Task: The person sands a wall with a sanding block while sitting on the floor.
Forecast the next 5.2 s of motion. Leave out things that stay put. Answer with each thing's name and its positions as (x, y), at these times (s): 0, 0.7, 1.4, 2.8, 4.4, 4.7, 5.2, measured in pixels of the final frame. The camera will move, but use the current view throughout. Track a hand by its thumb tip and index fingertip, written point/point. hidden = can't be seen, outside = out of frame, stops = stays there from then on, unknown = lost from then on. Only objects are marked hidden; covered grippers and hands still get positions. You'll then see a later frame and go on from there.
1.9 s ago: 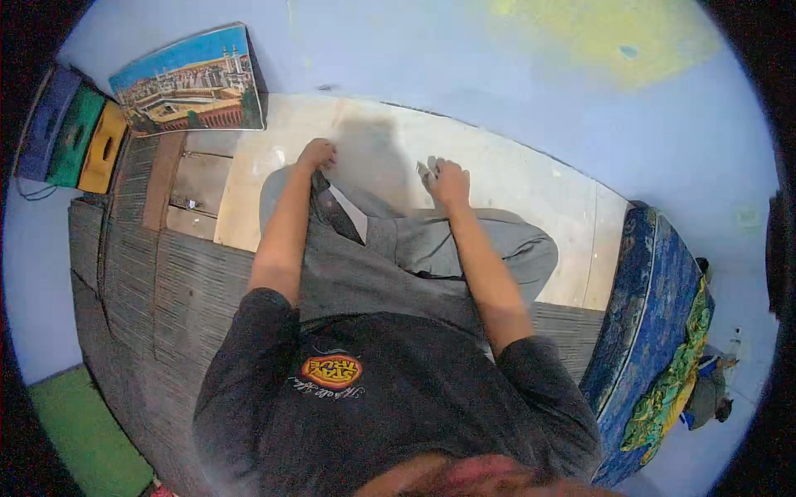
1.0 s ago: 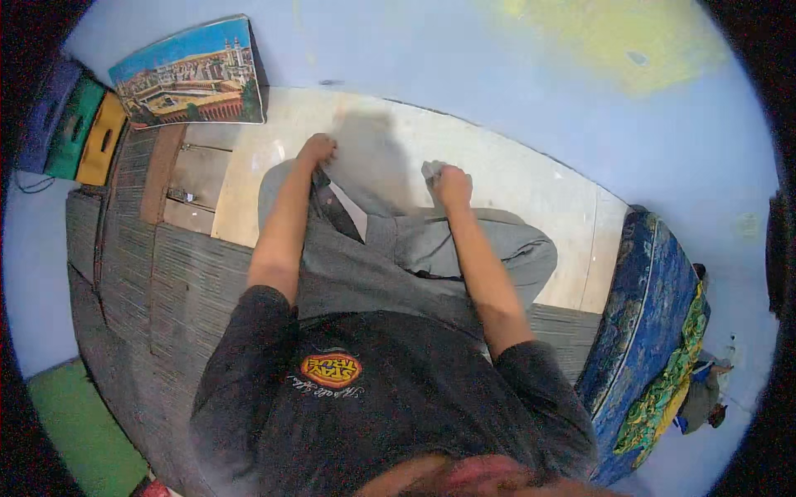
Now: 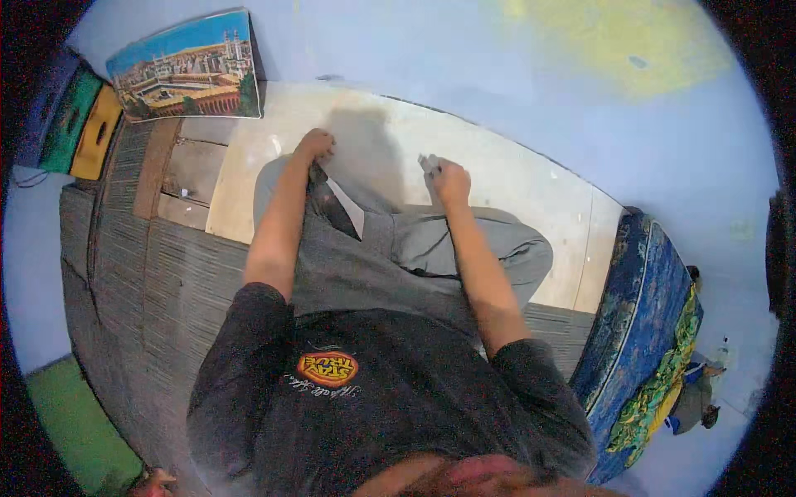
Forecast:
folded gray-white sandpaper: (430, 166) (424, 159) (415, 157) (448, 73) (496, 14) outside outside
left hand: (342, 145)/(343, 149) (381, 131)/(375, 129) (414, 152)/(411, 151) (405, 156)/(395, 154) (421, 177)/(411, 174) (416, 176)/(406, 175) (415, 176)/(404, 177)
right hand: (439, 172)/(444, 167) (433, 163)/(432, 160) (421, 165)/(419, 158) (469, 98)/(466, 84) (505, 31)/(484, 9) (542, 3)/outside outside

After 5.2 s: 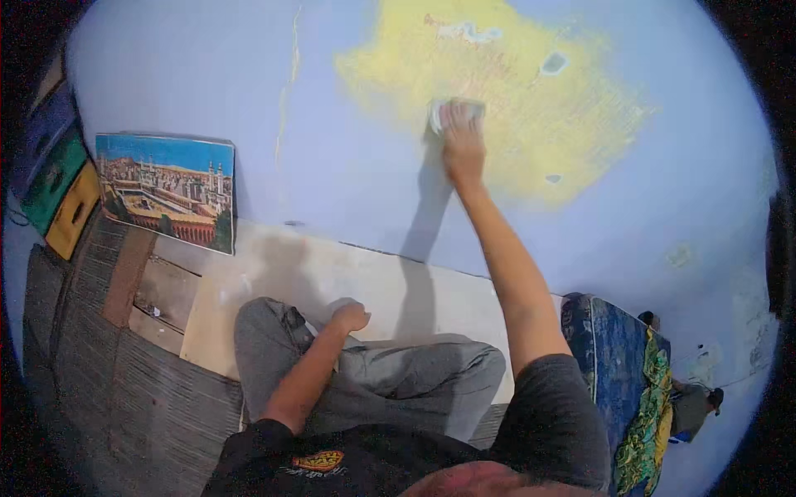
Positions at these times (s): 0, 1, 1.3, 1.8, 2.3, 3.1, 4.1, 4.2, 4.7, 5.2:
folded gray-white sandpaper: (456, 117) (437, 145) (420, 169) (502, 110) (436, 140) (408, 291) (376, 311) (369, 300) (429, 43) (484, 71)
left hand: (375, 317)/(364, 319) (366, 315)/(356, 314) (373, 320)/(361, 318) (359, 317)/(349, 317) (366, 320)/(354, 318) (371, 316)/(364, 313) (379, 303)/(374, 306) (382, 291)/(377, 295) (425, 62)/(423, 55) (467, 87)/(495, 79)
right hand: (461, 139)/(455, 113) (420, 149)/(409, 129) (430, 184)/(408, 170) (464, 100)/(456, 74) (456, 176)/(436, 157) (411, 299)/(409, 285) (377, 308)/(378, 300) (383, 307)/(386, 299) (376, 319)/(379, 307) (371, 325)/(374, 314)

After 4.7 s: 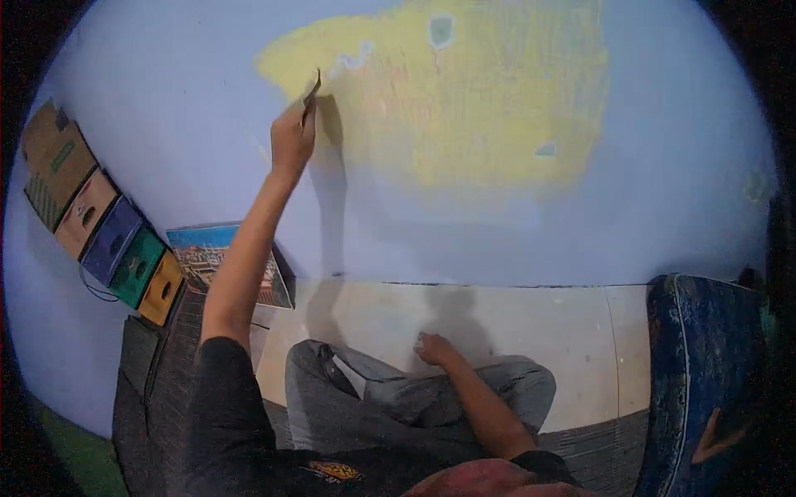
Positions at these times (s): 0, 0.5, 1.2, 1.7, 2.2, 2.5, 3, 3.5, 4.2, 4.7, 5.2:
folded gray-white sandpaper: (310, 89) (378, 78) (395, 28) (426, 117) (398, 30) (445, 147) (398, 29) (430, 154) (392, 76) (416, 109) (444, 78)
left hand: (316, 107)/(314, 102) (375, 102)/(390, 78) (385, 51)/(407, 28) (413, 134)/(438, 119) (397, 47)/(407, 21) (435, 163)/(457, 150) (396, 52)/(416, 30) (417, 169)/(444, 160) (393, 96)/(408, 69) (405, 129)/(429, 112) (442, 104)/(460, 80)

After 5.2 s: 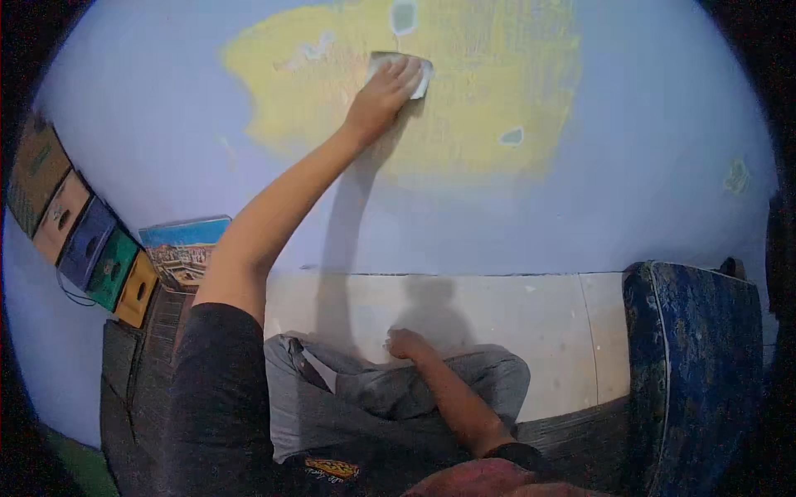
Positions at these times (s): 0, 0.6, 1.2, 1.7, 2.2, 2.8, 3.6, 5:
folded gray-white sandpaper: (402, 73) (386, 80) (408, 114) (370, 28) (390, 117) (361, 40) (347, 94) (397, 96)
left hand: (400, 100)/(418, 74) (378, 102)/(404, 82) (401, 133)/(425, 114) (370, 45)/(382, 20) (380, 136)/(405, 119) (361, 58)/(378, 35) (333, 110)/(358, 93) (393, 117)/(417, 98)

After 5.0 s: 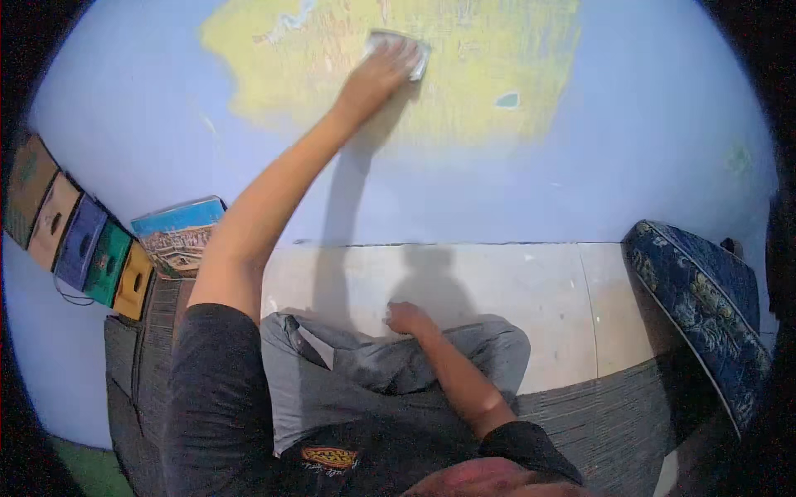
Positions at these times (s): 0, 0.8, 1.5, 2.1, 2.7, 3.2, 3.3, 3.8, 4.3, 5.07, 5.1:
folded gray-white sandpaper: (399, 53) (382, 4) (358, 308) (384, 312) (398, 310) (409, 300) (418, 275) (321, 17) (371, 146) (336, 121) (336, 123)
left hand: (395, 76)/(421, 55) (377, 15)/outside (365, 301)/(368, 298) (382, 303)/(384, 317) (394, 312)/(394, 319) (406, 318)/(403, 318) (403, 318)/(399, 320) (403, 322)/(400, 324) (406, 321)/(403, 320) (401, 327)/(397, 327) (405, 327)/(401, 327)
right hand: (383, 321)/(390, 310) (384, 322)/(391, 312) (395, 313)/(405, 298) (390, 304)/(389, 293) (396, 307)/(392, 302) (405, 297)/(411, 296) (404, 272)/(412, 271) (342, 25)/(307, 18) (386, 149)/(362, 142) (347, 122)/(324, 115) (356, 128)/(334, 120)

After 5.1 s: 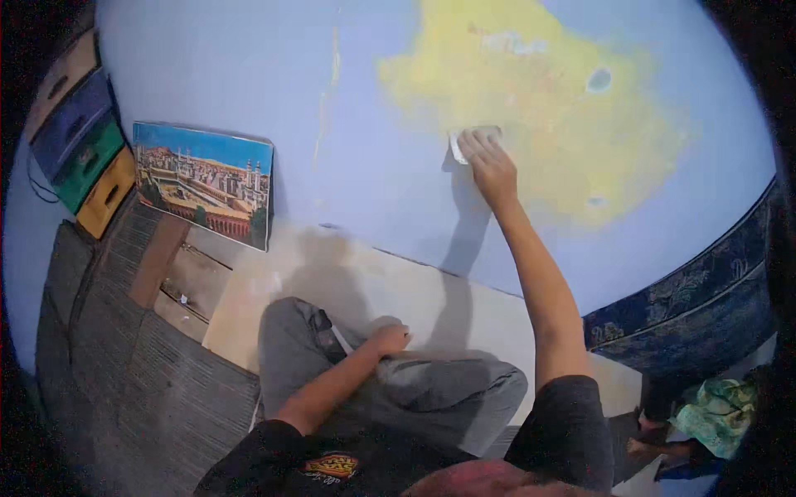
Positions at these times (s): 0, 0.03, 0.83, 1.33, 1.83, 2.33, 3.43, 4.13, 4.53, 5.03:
folded gray-white sandpaper: (474, 144) (469, 144) (510, 100) (457, 164) (504, 33) (404, 128) (412, 107) (424, 89) (449, 52) (423, 71)
right hand: (481, 150)/(467, 132) (484, 158)/(471, 141) (508, 112)/(498, 90) (470, 172)/(447, 159) (500, 46)/(484, 23) (423, 142)/(401, 135) (421, 118)/(399, 108) (426, 104)/(403, 86) (460, 67)/(423, 51) (425, 86)/(400, 67)

